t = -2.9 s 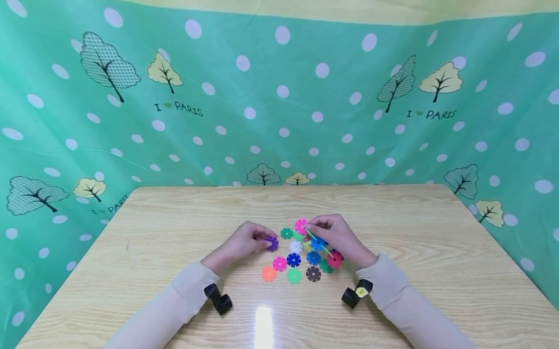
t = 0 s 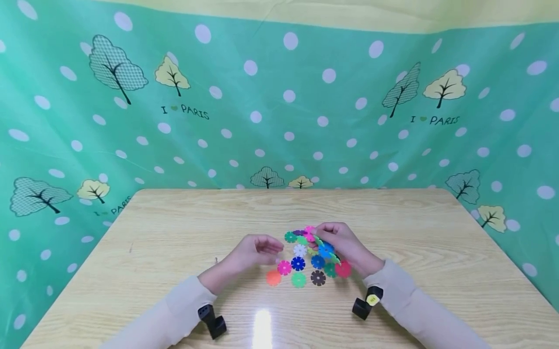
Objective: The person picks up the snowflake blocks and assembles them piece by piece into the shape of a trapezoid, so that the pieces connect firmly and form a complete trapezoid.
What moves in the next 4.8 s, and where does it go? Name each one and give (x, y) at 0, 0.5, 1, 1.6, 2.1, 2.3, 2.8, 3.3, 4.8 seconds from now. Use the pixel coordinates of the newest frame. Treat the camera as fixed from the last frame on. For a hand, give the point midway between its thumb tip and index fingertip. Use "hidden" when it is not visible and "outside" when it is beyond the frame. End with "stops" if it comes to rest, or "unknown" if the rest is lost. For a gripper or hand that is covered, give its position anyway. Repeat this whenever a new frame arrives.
orange snowflake block: (273, 278) (273, 278) (275, 278) (269, 279) (271, 272) (273, 262) (283, 230) (289, 229) (289, 231)
left hand: (277, 256) (269, 275) (269, 278) (267, 283) (265, 273) (267, 262) (277, 229) (284, 228) (284, 228)

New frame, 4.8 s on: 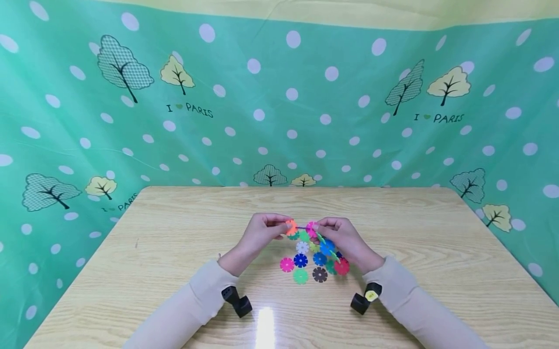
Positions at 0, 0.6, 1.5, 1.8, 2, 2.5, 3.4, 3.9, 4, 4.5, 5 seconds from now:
multicolored chain of snowflake blocks: (328, 247) (328, 247) (328, 253) (327, 258) (327, 264) (335, 265) (338, 265) (338, 265) (337, 266) (335, 266) (333, 268)
purple snowflake block: (302, 228) (302, 229) (305, 231) (306, 234) (309, 235) (317, 239) (320, 238) (320, 240) (319, 239) (316, 241) (314, 243)
orange snowflake block: (291, 228) (292, 229) (295, 231) (297, 232) (299, 234) (308, 232) (311, 231) (311, 232) (310, 232) (306, 234) (303, 236)
pink snowflake block: (286, 265) (286, 265) (286, 265) (286, 265) (286, 265) (286, 265) (287, 265) (284, 265) (282, 264) (280, 256) (285, 236)
left hand: (287, 225) (287, 227) (288, 228) (289, 228) (290, 228) (281, 242) (283, 267) (281, 270) (279, 269) (278, 260) (280, 241)
right hand: (310, 230) (310, 231) (301, 229) (297, 231) (296, 233) (305, 232) (311, 232) (309, 233) (309, 233) (306, 234) (302, 237)

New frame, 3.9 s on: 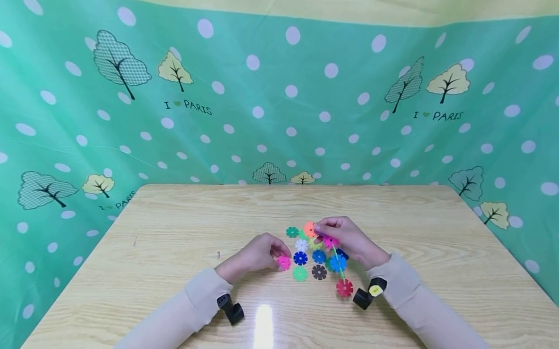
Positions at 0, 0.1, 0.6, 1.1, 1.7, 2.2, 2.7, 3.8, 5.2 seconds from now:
purple snowflake block: (320, 238) (318, 237) (315, 239) (314, 241) (311, 244) (311, 244) (308, 242) (322, 237) (321, 238)
orange snowflake block: (311, 230) (310, 230) (306, 232) (303, 234) (300, 237) (300, 237) (297, 236) (311, 233) (311, 232)
pink snowflake block: (284, 263) (282, 262) (280, 254) (284, 234) (287, 233) (289, 233) (286, 232) (301, 228) (300, 227)
left hand: (280, 268) (279, 267) (277, 258) (279, 239) (282, 237) (284, 236) (281, 236) (293, 259) (298, 280)
right hand: (309, 231) (308, 231) (305, 232) (302, 235) (299, 238) (298, 238) (294, 237) (310, 233) (310, 232)

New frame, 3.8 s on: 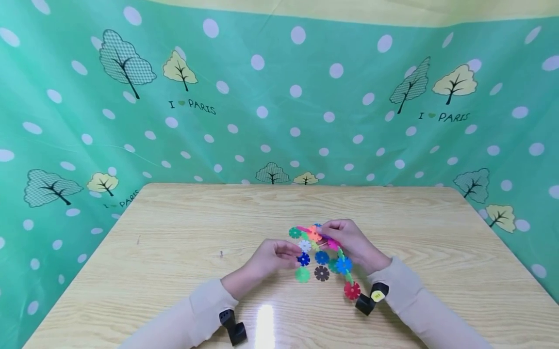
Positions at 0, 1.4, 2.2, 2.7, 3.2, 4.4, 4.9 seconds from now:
light green snowflake block: (303, 274) (302, 276) (294, 250) (290, 226) (291, 223) (295, 227) (295, 228)
left hand: (296, 260) (301, 281) (292, 252) (285, 224) (286, 222) (289, 225) (290, 226)

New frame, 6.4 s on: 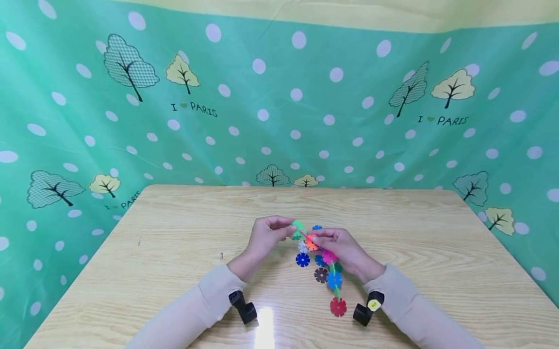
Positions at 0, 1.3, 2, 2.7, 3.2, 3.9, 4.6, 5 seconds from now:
multicolored chain of snowflake blocks: (335, 278) (344, 292) (342, 298) (340, 298) (332, 298) (302, 292) (296, 289) (294, 288)
purple snowflake block: hidden (341, 266) (340, 274) (338, 275) (335, 278) (314, 278) (309, 279) (305, 279)
orange snowflake block: (312, 243) (332, 255) (335, 262) (334, 264) (332, 266) (318, 268) (314, 270) (311, 271)
pink snowflake block: (304, 236) (326, 244) (330, 250) (331, 253) (333, 255) (324, 259) (322, 262) (321, 264)
light green snowflake block: (298, 226) (319, 235) (323, 241) (326, 241) (331, 242) (328, 248) (327, 250) (326, 252)
dark green snowflake block: (296, 236) (296, 236) (295, 234) (292, 236) (291, 239) (308, 251) (312, 254) (313, 256)
left hand: (290, 226) (290, 232) (291, 235) (292, 239) (290, 242) (308, 255) (312, 258) (314, 259)
right hand: (307, 239) (319, 238) (325, 242) (325, 243) (330, 244) (326, 249) (325, 252) (324, 257)

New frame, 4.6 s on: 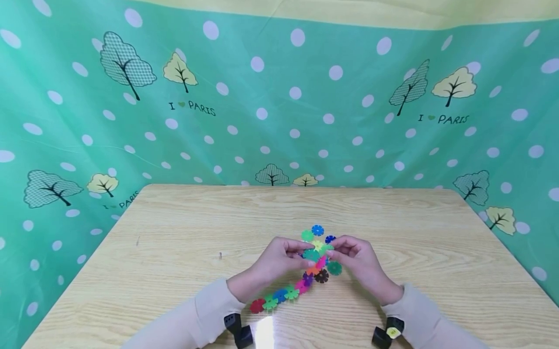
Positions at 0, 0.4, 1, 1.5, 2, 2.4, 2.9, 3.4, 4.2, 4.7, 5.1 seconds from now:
purple snowflake block: (308, 279) (304, 279) (302, 279) (302, 281) (304, 284) (303, 284) (304, 286) (310, 286) (310, 288) stops
pink snowflake block: (321, 263) (320, 265) (319, 267) (319, 268) (320, 271) (319, 274) (320, 275) hidden hidden hidden hidden
light green snowflake block: (326, 250) (325, 252) (325, 254) (325, 255) (328, 257) (330, 259) (329, 259) (334, 259) (336, 261) stops
dark green snowflake block: (311, 255) (312, 257) (313, 258) (315, 260) (317, 261) (317, 262) (317, 263) (322, 262) (324, 264) stops
left hand: (311, 258) (313, 260) (315, 261) (316, 265) (311, 267) (312, 268) (309, 267) (292, 253) (296, 262) stops
right hand: (324, 253) (323, 257) (324, 260) (323, 261) (323, 261) (317, 264) (315, 266) stops

